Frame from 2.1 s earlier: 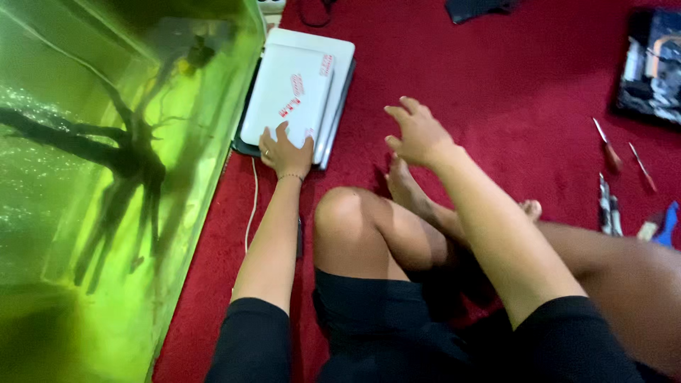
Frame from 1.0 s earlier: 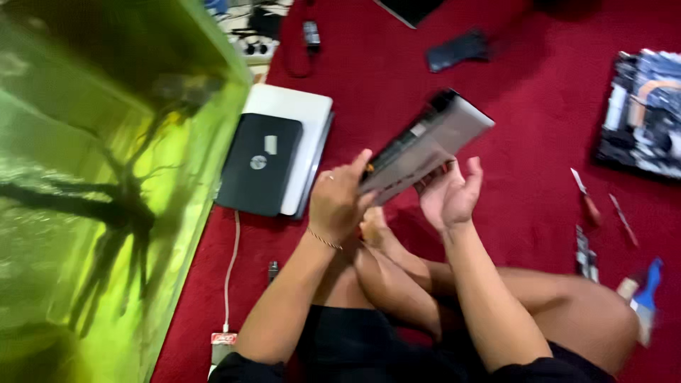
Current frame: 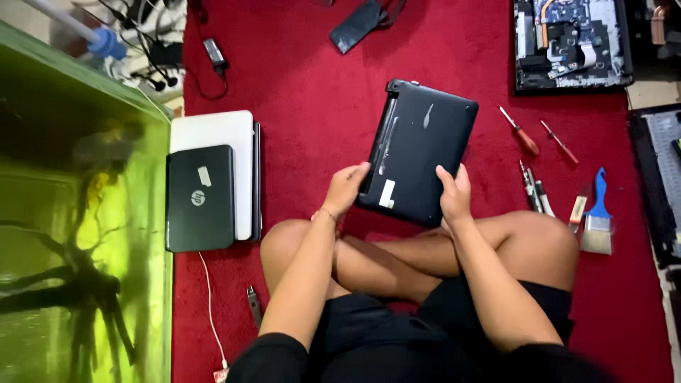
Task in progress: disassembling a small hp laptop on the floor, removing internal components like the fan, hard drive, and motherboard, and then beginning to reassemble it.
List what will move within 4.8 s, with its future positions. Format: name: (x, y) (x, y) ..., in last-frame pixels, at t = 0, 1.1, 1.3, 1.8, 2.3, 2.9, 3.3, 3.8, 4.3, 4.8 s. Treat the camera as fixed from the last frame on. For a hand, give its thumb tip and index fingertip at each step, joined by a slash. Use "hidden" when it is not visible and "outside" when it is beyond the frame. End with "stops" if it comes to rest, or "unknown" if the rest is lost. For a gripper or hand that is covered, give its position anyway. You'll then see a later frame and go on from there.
small laptop with white lid: (419, 152) (361, 187) (369, 183) (392, 190) (402, 185) (401, 189) (406, 207) (401, 212) (397, 193) (395, 194)
laptop bottom cover with orange strip: (425, 153) (366, 178) hidden hidden hidden hidden (405, 177) (391, 156) (390, 138) (393, 134)
left hand: (362, 160)/(367, 164) (389, 205)/(385, 217) (398, 205)/(395, 217) (350, 180)/(335, 153) (365, 196)/(365, 184) (371, 200)/(365, 189) (363, 192)/(364, 176) (354, 177)/(345, 156) (360, 182)/(345, 168) (360, 173)/(348, 161)
right hand: (438, 164)/(440, 157) (385, 182)/(381, 176) (389, 188)/(386, 184) (423, 198)/(413, 188) (398, 190)/(384, 181) (392, 201)/(387, 188) (394, 226)/(386, 202) (418, 194)/(421, 181) (436, 172)/(444, 156) (433, 169)/(446, 166)

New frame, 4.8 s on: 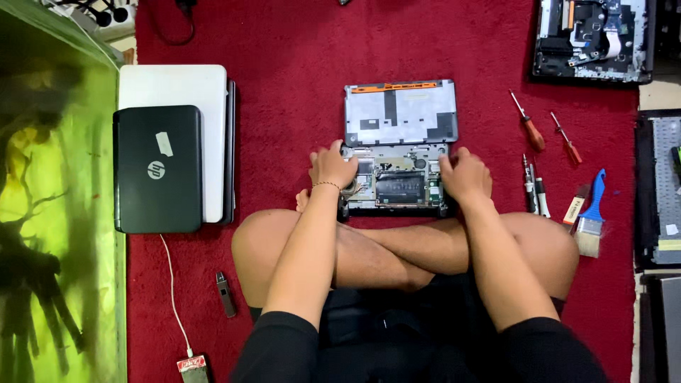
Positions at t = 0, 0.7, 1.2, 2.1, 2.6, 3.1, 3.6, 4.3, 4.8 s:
small laptop with white lid: (395, 180) (396, 181) (394, 172) (392, 195) (408, 192) (413, 166) (408, 177) (398, 192) (394, 188)
laptop bottom cover with orange strip: (400, 112) (409, 91) (396, 96) stops
silver and black precision screwdriver: (529, 183) (529, 183) (529, 183) (529, 183) (529, 183) (529, 183) (529, 183) (529, 183) (513, 179)
left hand: (358, 155)/(345, 139) (359, 131)/(352, 114) (358, 171)/(332, 148) (366, 204)/(341, 186) (367, 184)/(363, 170) (340, 175)/(321, 171) (358, 162)/(347, 162) (392, 184)/(373, 155) (506, 195)/(505, 188)
right hand: (441, 157)/(454, 154) (456, 118)/(472, 102) (435, 171)/(455, 146) (398, 188)/(402, 152) (403, 195)/(408, 167) (430, 188)/(456, 182) (457, 170)/(470, 156) (481, 185)/(486, 171) (520, 193)/(520, 192)

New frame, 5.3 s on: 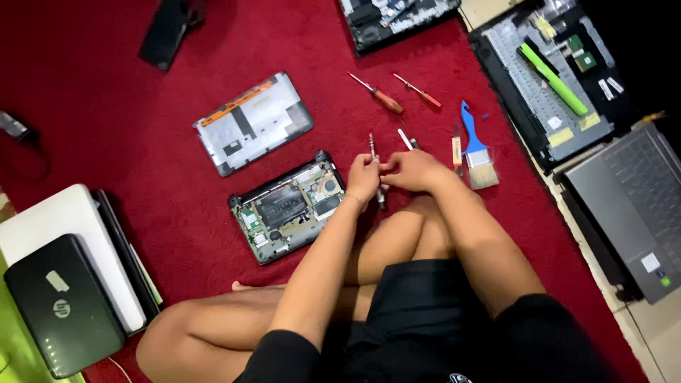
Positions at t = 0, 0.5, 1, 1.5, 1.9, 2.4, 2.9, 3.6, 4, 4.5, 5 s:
silver and black precision screwdriver: (377, 170) (276, 206) (266, 202) (263, 198) (270, 196) (262, 204) (265, 198) (284, 204) (285, 207) (331, 159) (316, 167)
large red-handled screwdriver: (380, 96) (380, 96) (381, 104) (384, 123) stops
thin red screwdriver: (417, 90) (417, 90) (417, 90) (413, 97) (407, 115) stops
blue-handled paintbrush: (476, 148) (476, 148) (476, 148) (476, 148) (476, 148) (463, 132) (427, 133) (411, 169) stops
flat cutter blade case with cream label: (456, 150) (456, 150) (456, 150) (456, 150) (456, 150) (455, 133) (439, 131) (419, 129) (422, 143) stops
small black and white screwdriver: (408, 141) (397, 179) (391, 173) stops
thin metal tweezers: (404, 138) (401, 152) (397, 165) (397, 165) (397, 165) (397, 165) (397, 165) (397, 165) hidden hidden hidden
left hand: (382, 159)/(382, 158) (280, 206)/(275, 190) (259, 191)/(263, 183) (262, 188)/(266, 183) (266, 187)/(271, 181) (260, 196)/(264, 190) (264, 189)/(265, 183) (280, 193)/(283, 188) (288, 195)/(286, 192) (242, 235)/(224, 210) (255, 232)/(244, 221)
right hand: (383, 174)/(392, 171) (380, 165)/(384, 154) (390, 121)/(403, 106) (418, 110)/(428, 100) (524, 188)/(520, 166) (433, 164)/(440, 176) (429, 150)/(440, 138) (415, 127)/(424, 131) (369, 149)/(379, 128) (335, 174)/(339, 166) (324, 170)/(329, 160)

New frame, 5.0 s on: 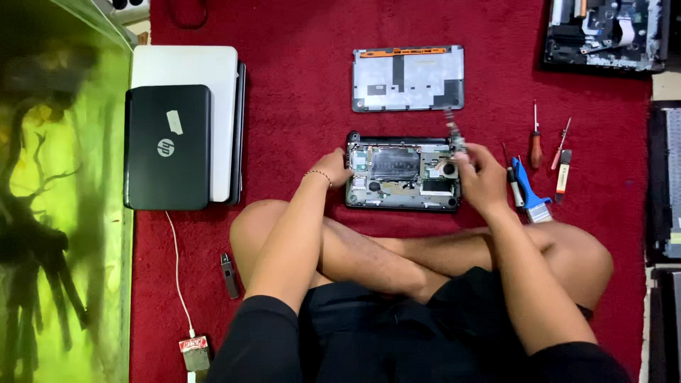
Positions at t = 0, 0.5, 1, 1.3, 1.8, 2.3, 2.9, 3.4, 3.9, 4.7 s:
silver and black precision screwdriver: (458, 144) (407, 154) (462, 167) (455, 150) (450, 148) (444, 145) (437, 138) stops
left hand: (353, 174)/(343, 159) (358, 178)/(347, 133) (375, 172)/(371, 131) (388, 181)/(396, 152) (390, 179)/(396, 152) (390, 180)/(396, 152) (390, 179)/(396, 151) (390, 180)/(397, 152) (390, 179)/(397, 151) (390, 173)/(394, 150)
right hand: (465, 150)/(471, 144) (404, 158)/(408, 149) (459, 167)/(469, 162) (454, 153)/(462, 145) (450, 152)/(458, 144) (445, 146)/(451, 138) (440, 126)/(453, 129) (435, 138)/(447, 130) (438, 139)/(447, 133) (436, 141)/(438, 115)

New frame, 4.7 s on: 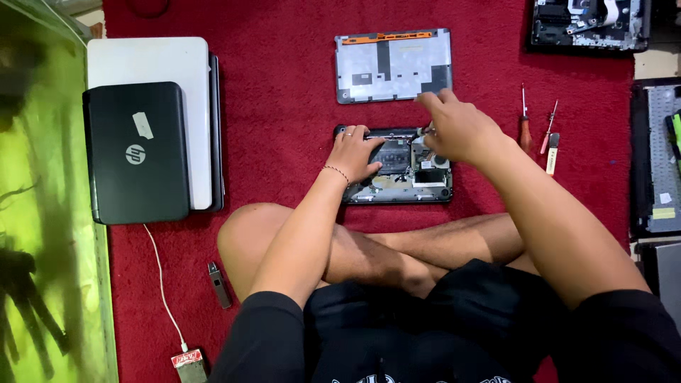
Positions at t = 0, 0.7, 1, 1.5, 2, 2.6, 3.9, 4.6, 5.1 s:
silver and black precision screwdriver: (427, 130) (426, 131) (427, 133) (427, 134) (431, 132) (445, 132) (446, 133) (439, 139) (434, 136)
left hand: (380, 165)/(382, 142) (377, 161)/(379, 144) (377, 161)/(380, 139) (377, 161)/(380, 142) (377, 160)/(379, 143) (377, 157)/(378, 141) (364, 137)/(368, 129) (364, 154)/(365, 144) (366, 153)/(366, 144)
right hand: (429, 132)/(429, 105) (430, 127)/(432, 113) (430, 128)/(428, 111) (432, 127)/(433, 113) (437, 128)/(438, 116) (444, 139)/(450, 130) (456, 135)/(458, 129) (447, 140)/(452, 134) (443, 137)/(450, 130)

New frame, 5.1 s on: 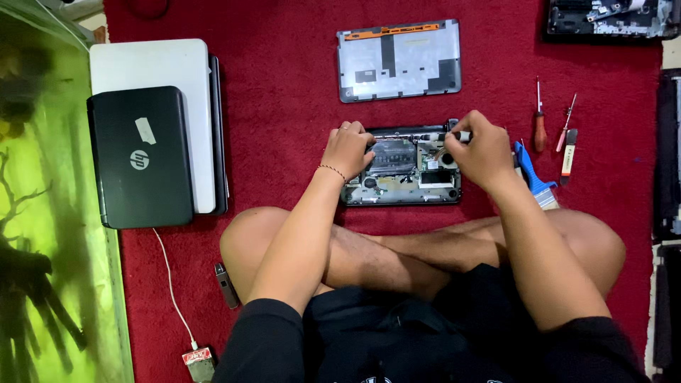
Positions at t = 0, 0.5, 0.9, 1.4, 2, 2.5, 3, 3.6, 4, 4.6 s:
silver and black precision screwdriver: (442, 136) (451, 137) (452, 139) (446, 145) (453, 144) (449, 146) (442, 138) (436, 136) (433, 133) (428, 131)
left hand: (372, 154)/(371, 144) (378, 151)/(380, 139) (400, 149)/(403, 139) (399, 157)/(399, 155) (395, 146)/(400, 141) (394, 153)/(398, 149) (377, 160)/(377, 147) (379, 163)/(378, 145) (381, 173)/(380, 142) (382, 173)/(381, 143)
right hand: (451, 138)/(459, 130) (455, 135)/(459, 128) (456, 136)/(455, 134) (449, 142)/(448, 137) (463, 140)/(464, 140) (458, 143)/(459, 141) (444, 136)/(452, 132) (437, 138)/(445, 132) (435, 133)/(443, 128) (429, 130)/(438, 127)

